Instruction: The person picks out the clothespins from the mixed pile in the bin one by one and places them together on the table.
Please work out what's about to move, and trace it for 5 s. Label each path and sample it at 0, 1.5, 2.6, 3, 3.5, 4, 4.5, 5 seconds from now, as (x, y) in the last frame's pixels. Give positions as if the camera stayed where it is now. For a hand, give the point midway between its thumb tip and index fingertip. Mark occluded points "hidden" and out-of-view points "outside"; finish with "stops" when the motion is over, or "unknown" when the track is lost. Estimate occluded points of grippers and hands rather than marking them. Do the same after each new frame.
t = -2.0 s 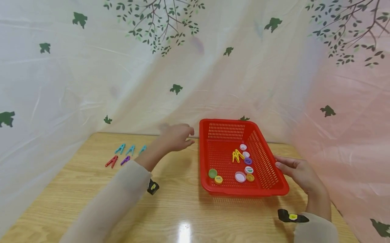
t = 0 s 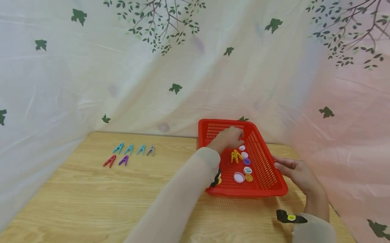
left hand: (244, 142) (237, 158) (238, 157) (237, 158) (239, 156) (237, 157) (233, 155) (230, 157)

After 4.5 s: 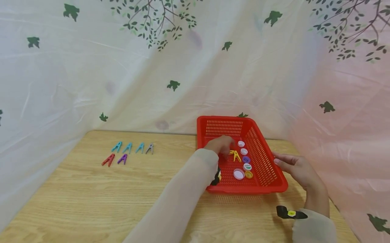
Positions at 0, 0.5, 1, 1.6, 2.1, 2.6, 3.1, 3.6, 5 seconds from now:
yellow clothespin: (232, 153) (230, 153) (231, 150) (237, 141) (243, 135) (247, 130) (243, 120) (228, 120) (166, 140)
left hand: (233, 152) (229, 154) (231, 152) (238, 144) (244, 138) (247, 133) (245, 123) (227, 122) (168, 141)

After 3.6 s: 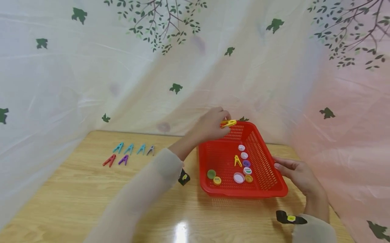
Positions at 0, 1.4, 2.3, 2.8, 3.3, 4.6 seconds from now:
yellow clothespin: (229, 124) (167, 141) (145, 144) (140, 149) (138, 155) (138, 160)
left hand: (229, 125) (169, 143) (147, 146) (141, 151) (138, 159) (139, 164)

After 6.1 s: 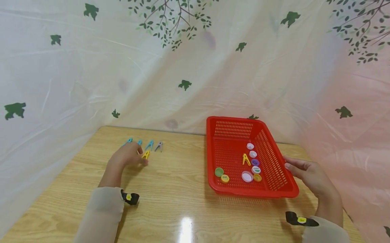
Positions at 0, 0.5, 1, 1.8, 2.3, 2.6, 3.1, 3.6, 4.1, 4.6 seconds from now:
left hand: (146, 159) (148, 148) (153, 143) (170, 133) (196, 119) (218, 115) (243, 117) (251, 127) (249, 140) (249, 150)

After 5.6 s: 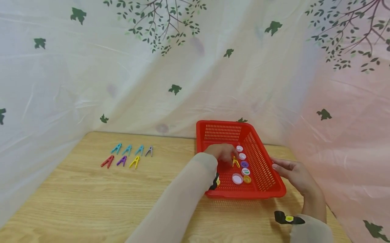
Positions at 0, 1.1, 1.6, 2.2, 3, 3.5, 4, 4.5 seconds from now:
yellow clothespin: (235, 162) (233, 162) (234, 162) (234, 162) (237, 156) (243, 151) (247, 140) (246, 133)
left hand: (237, 164) (236, 163) (234, 164) (233, 163) (236, 157) (240, 152) (245, 143) (244, 136)

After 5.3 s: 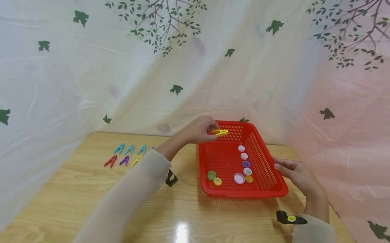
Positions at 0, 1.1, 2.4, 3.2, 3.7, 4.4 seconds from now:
yellow clothespin: (221, 133) (170, 145) (149, 155) (148, 159) stops
left hand: (217, 134) (169, 147) (148, 158) (149, 163) stops

